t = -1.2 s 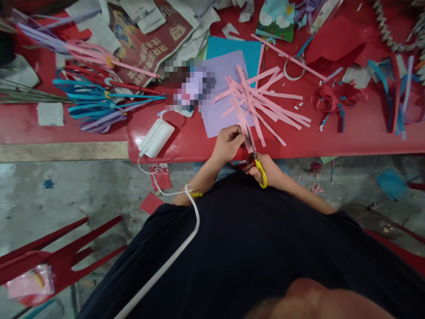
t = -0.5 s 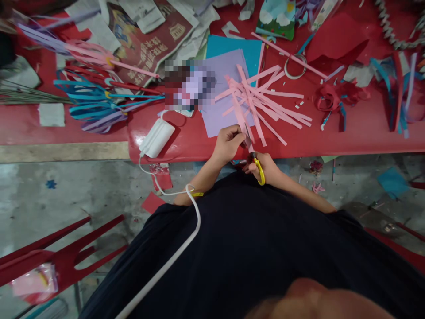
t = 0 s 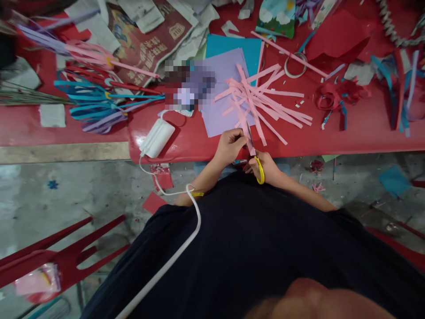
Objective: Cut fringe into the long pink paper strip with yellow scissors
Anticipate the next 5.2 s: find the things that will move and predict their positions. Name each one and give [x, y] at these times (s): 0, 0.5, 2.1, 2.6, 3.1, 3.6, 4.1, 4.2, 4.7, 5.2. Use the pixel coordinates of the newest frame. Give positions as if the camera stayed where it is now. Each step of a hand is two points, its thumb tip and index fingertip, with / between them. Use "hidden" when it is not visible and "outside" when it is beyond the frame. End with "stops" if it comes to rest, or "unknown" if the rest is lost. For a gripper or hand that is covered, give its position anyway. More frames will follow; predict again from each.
yellow-handled scissors: [255, 156] [269, 147] [226, 100] [276, 117] [341, 139] [321, 131] [317, 128] [317, 127] [315, 125] [314, 121]
long pink paper strip: [244, 128] [229, 125] [208, 128] [194, 111] [188, 106] [191, 105] [215, 107] stops
left hand: [246, 139]/[244, 146] [232, 134]/[231, 141] [208, 134]/[207, 136] [197, 122]/[196, 121] [190, 115]/[190, 116] [196, 116]/[194, 119] [211, 123]/[208, 122] [201, 111]/[199, 109] [203, 95]/[192, 84] [200, 94]/[191, 92]
right hand: [247, 162]/[244, 161] [250, 148]/[257, 149] [227, 103]/[229, 98] unknown

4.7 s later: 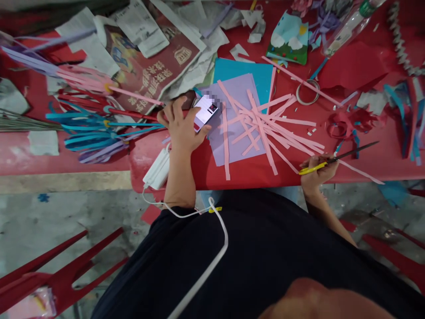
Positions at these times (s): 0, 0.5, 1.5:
left hand: [215, 127]/[201, 111] [211, 125]/[199, 119] [217, 129]/[207, 122]

